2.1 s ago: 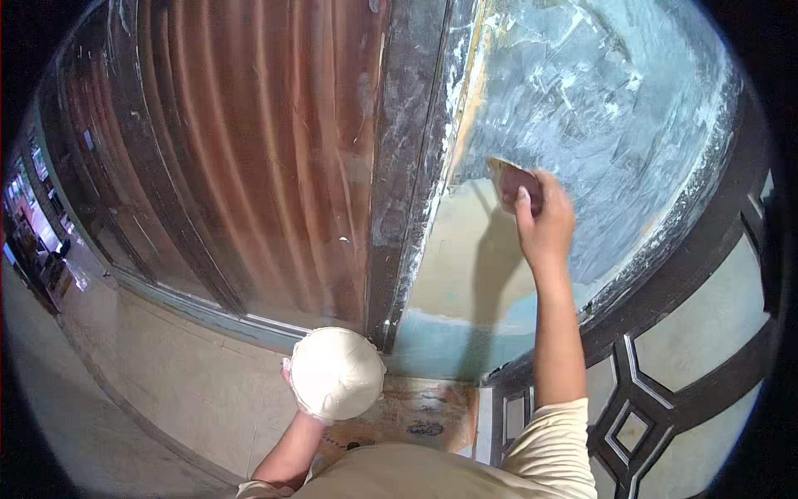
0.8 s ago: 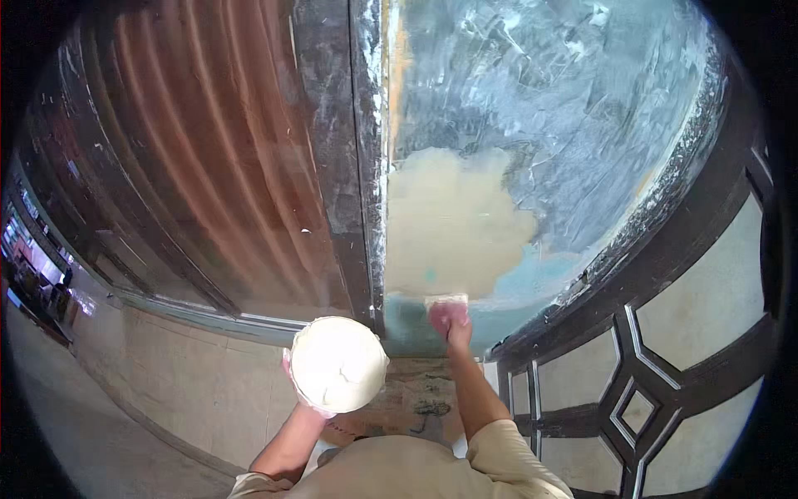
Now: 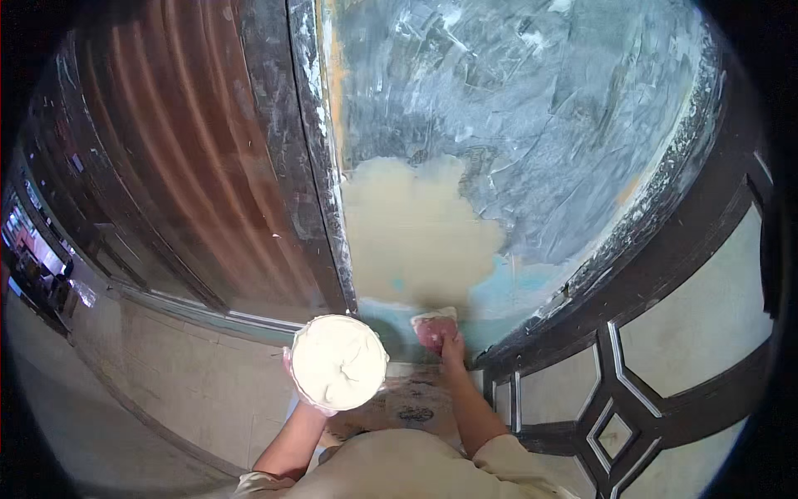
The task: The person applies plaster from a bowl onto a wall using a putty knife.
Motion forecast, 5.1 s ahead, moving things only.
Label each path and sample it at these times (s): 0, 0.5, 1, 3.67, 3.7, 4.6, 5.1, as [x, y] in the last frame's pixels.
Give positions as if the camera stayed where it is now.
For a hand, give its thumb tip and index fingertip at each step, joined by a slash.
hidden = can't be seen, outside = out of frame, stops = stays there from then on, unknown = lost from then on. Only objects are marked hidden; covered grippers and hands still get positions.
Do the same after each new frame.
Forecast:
bowl of cream plaster: [338, 362] [355, 358] [366, 351] [284, 365] [284, 364] [277, 343] [273, 326]
red putty knife: [435, 328] [469, 287] [443, 298] [269, 350] [270, 361] [271, 346] [270, 355]
left hand: [280, 348]/[343, 322] [294, 346]/[363, 315] [303, 342]/[370, 309] [225, 355]/[273, 295] [227, 352]/[274, 295] [217, 336]/[262, 286] [222, 338]/[255, 285]
right hand: [446, 325]/[449, 321] [475, 292]/[475, 290] [455, 299]/[453, 292] [264, 320]/[249, 291] [270, 335]/[253, 308] [292, 338]/[263, 319] [286, 345]/[266, 315]

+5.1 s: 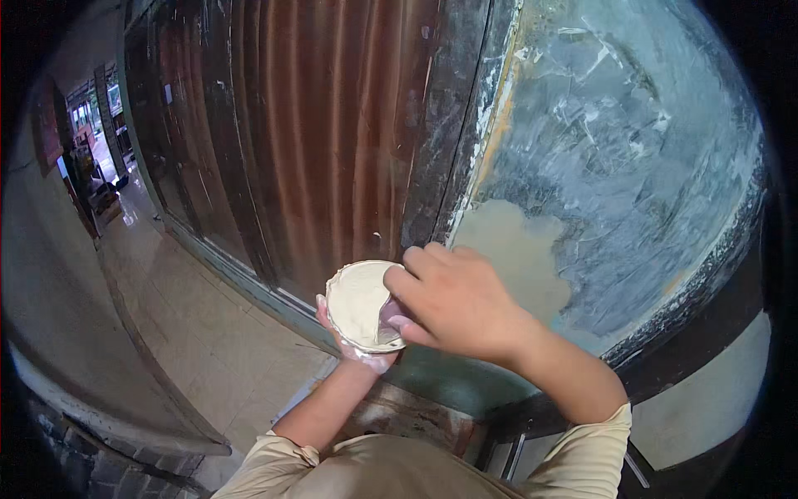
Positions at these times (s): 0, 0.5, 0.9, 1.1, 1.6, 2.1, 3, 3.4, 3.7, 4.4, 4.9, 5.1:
bowl of cream plaster: [369, 306] [370, 298] [374, 307] [374, 313] [379, 328] [383, 339] [402, 359] [396, 359] [398, 359] [389, 343] [383, 337] [385, 336]
red putty knife: [390, 321] [386, 320] [370, 279] [394, 264] [412, 291] [447, 293] [443, 307] [463, 291] [448, 301] [419, 320] [411, 322] [427, 306]
left hand: [314, 299]/[366, 264] [317, 293]/[367, 260] [314, 297]/[367, 262] [307, 297]/[377, 263] [312, 303]/[393, 283] [387, 321]/[417, 302] [347, 314]/[424, 311] [346, 316]/[417, 318] [342, 320]/[413, 315] [376, 320]/[431, 304] [392, 323]/[430, 299] [393, 326]/[424, 297]
right hand: [406, 317]/[407, 285] [404, 324]/[405, 294] [389, 282]/[393, 253] [409, 263]/[419, 228] [434, 286]/[443, 267] [470, 287]/[475, 280] [444, 300]/[450, 269] [463, 285]/[468, 252] [449, 295]/[452, 259] [409, 297]/[419, 271] [409, 303]/[413, 275] [420, 292]/[422, 264]

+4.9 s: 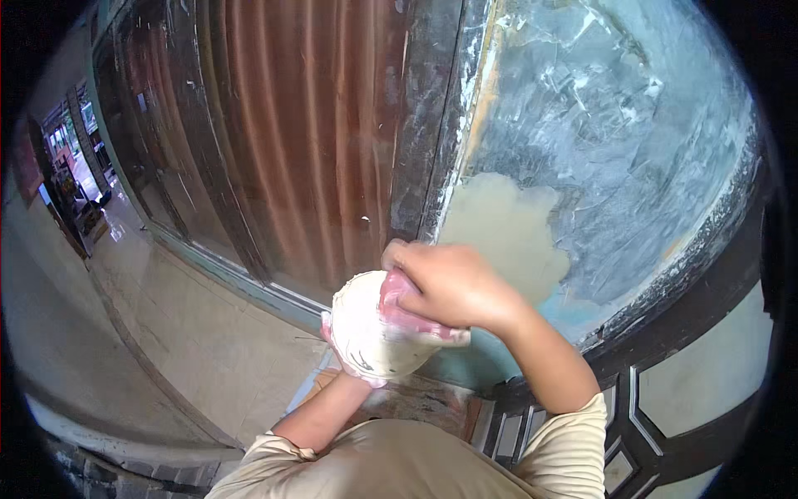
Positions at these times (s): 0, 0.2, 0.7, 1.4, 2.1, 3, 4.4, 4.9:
bowl of cream plaster: [383, 327] [385, 326] [387, 326] [384, 332] [392, 343] [425, 348] [392, 340] [383, 339]
red putty knife: [410, 309] [425, 291] [410, 291] [408, 312] [442, 309] [544, 324] [510, 310] [483, 340]
left hand: [390, 313]/[426, 282] [392, 316]/[421, 281] [423, 330]/[423, 279] [441, 356]/[416, 283] [334, 320]/[400, 300] [366, 324]/[441, 306] [332, 313]/[409, 298] [323, 311]/[397, 299]
right hand: [406, 290]/[407, 260] [416, 277]/[416, 248] [405, 288]/[404, 262] [401, 295]/[401, 268] [473, 301]/[466, 291] [554, 321]/[557, 324] [517, 315]/[514, 313] [491, 335]/[488, 335]

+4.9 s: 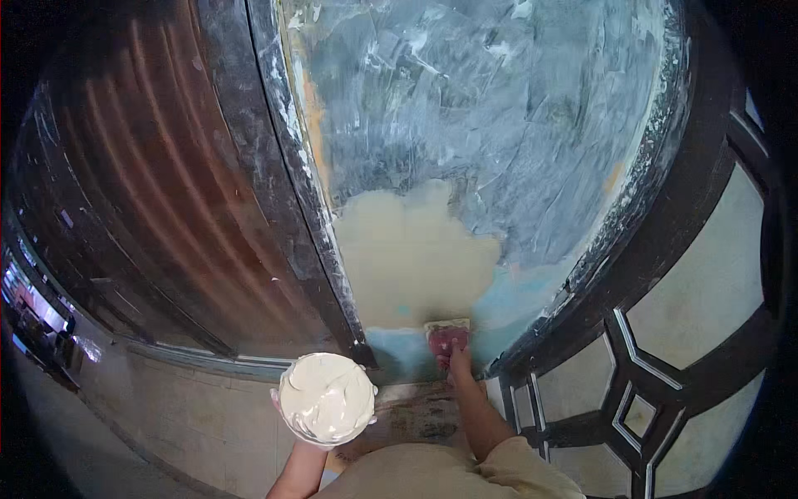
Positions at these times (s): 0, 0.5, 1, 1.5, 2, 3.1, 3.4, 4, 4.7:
bowl of cream plaster: [327, 398] [325, 398] [336, 395] [346, 400] [351, 399] [379, 401] [403, 389] [415, 388] [410, 396]
red putty knife: [448, 338] [447, 310] [461, 272] [448, 328] [451, 339] [464, 349] [465, 337] [457, 337] [464, 316]
left hand: [263, 391]/[322, 356] [265, 391]/[318, 353] [275, 387]/[331, 354] [284, 392]/[344, 356] [293, 397]/[345, 361] [325, 401]/[368, 363] [338, 394]/[391, 352] [352, 393]/[406, 349] [349, 403]/[398, 359]
right hand: [454, 331]/[451, 331] [458, 304]/[456, 305] [472, 276]/[466, 273] [463, 321]/[460, 322] [462, 332]/[457, 337] [473, 348]/[480, 347] [469, 342]/[465, 337] [468, 336]/[463, 332] [476, 319]/[470, 315]

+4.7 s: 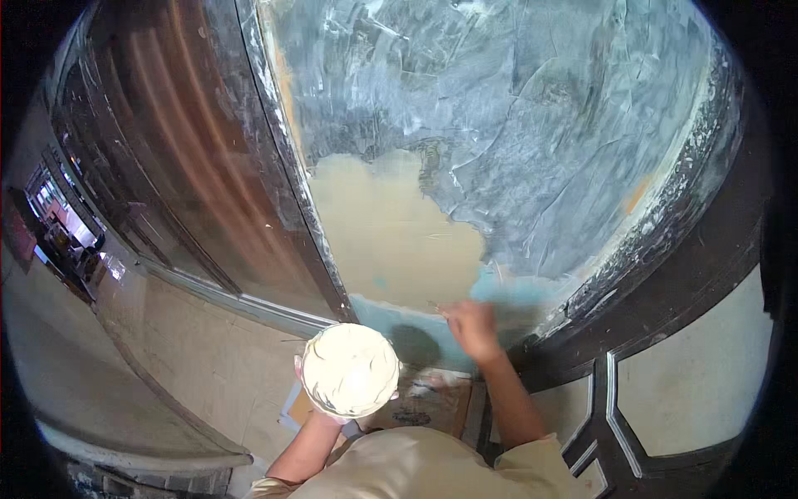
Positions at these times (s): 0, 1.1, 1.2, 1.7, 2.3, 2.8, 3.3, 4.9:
bowl of cream plaster: [350, 371] [290, 357] [289, 353] [273, 349] [263, 339] [263, 334] [252, 331] [255, 326]
red putty knife: [443, 308] [424, 155] [425, 123] [375, 105] [336, 85] [336, 167] [375, 254] [381, 300]
left hand: [290, 356]/[350, 329] [239, 340]/[296, 317] [239, 338]/[292, 315] [227, 334]/[270, 310] [222, 325]/[260, 301] [224, 316]/[265, 298] [219, 313]/[263, 300] [217, 308]/[252, 289]
right hand: [454, 315]/[449, 310] [438, 169]/[441, 159] [432, 143]/[436, 129] [391, 134]/[386, 113] [343, 106]/[349, 91] [356, 181]/[356, 170] [397, 261]/[393, 249] [380, 299]/[385, 292]

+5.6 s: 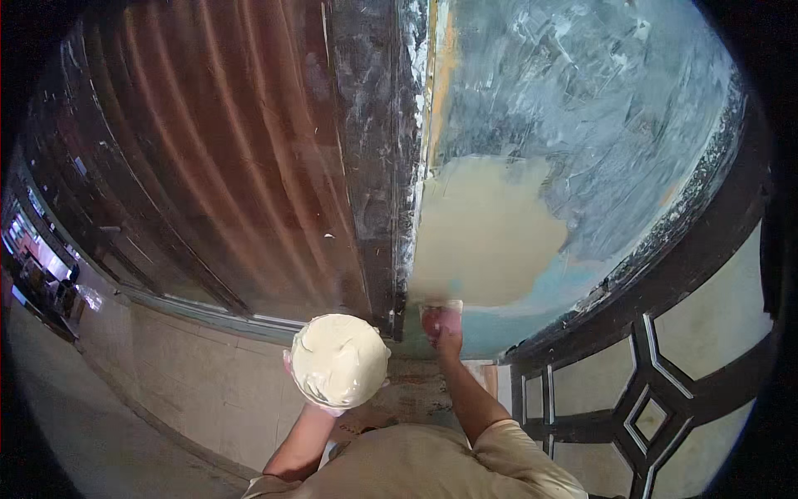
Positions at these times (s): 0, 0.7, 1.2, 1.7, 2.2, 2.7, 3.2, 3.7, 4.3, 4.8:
bowl of cream plaster: [339, 361] [344, 364] [348, 365] [356, 364] [370, 369] [403, 367] [414, 373] [437, 362] [430, 363] [410, 367]
red putty knife: [441, 317] [433, 296] [420, 319] [502, 319] [481, 296] [487, 319] [483, 332] [574, 207] [594, 181] [495, 221]
left hand: [276, 354]/[331, 316] [282, 355]/[336, 320] [284, 355]/[344, 322] [291, 351]/[359, 323] [308, 355]/[372, 327] [337, 361]/[397, 330] [351, 367]/[417, 333] [381, 355]/[439, 322] [372, 361]/[431, 322] [346, 369]/[405, 327]
right hand: [442, 313]/[442, 309] [440, 300]/[436, 300] [426, 325]/[429, 321] [505, 323]/[510, 324] [488, 301]/[495, 302] [492, 321]/[490, 320] [491, 330]/[492, 331] [583, 220]/[587, 215] [595, 200]/[596, 189] [517, 235]/[511, 225]

